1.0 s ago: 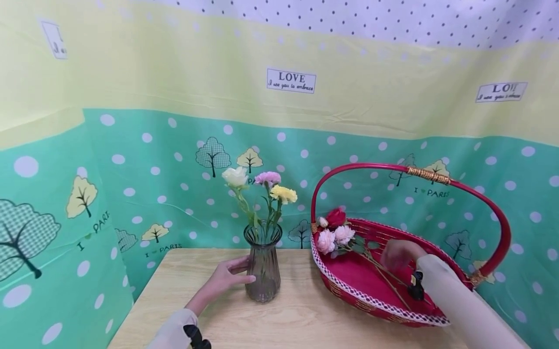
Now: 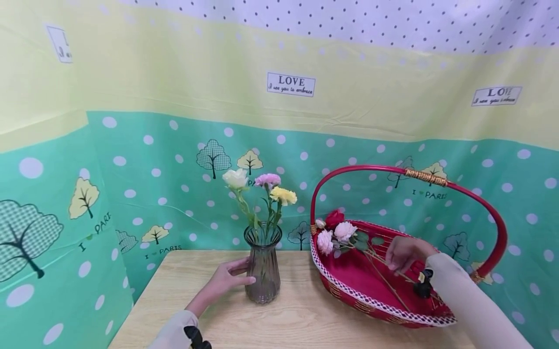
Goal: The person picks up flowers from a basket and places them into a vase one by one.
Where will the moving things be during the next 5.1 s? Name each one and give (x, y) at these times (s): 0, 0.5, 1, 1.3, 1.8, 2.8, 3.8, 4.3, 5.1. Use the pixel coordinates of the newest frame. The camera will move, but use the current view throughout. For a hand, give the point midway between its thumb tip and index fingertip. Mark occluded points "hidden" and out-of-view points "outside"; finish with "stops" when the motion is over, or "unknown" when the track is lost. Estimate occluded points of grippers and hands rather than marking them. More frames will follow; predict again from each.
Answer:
pink rose spray: (351, 240) (354, 240) (364, 216) (366, 218) (388, 221) (302, 178) (246, 221) stops
red rose with stem: (336, 220) (336, 220) (336, 220) (336, 220) (336, 220) (336, 220) (336, 220) (348, 234) (360, 217)
right hand: (389, 271) (394, 267) (381, 251) (364, 249) (333, 229) (283, 216) (330, 230) (374, 267) (362, 250)

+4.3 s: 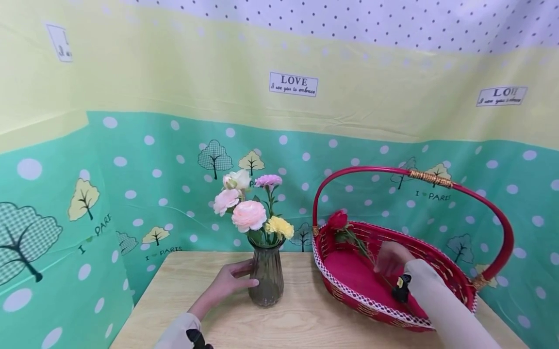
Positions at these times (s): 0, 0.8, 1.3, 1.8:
red rose with stem: (354, 238) (368, 223) (399, 221) hidden
right hand: (377, 269) (365, 252) (353, 236) (320, 219)

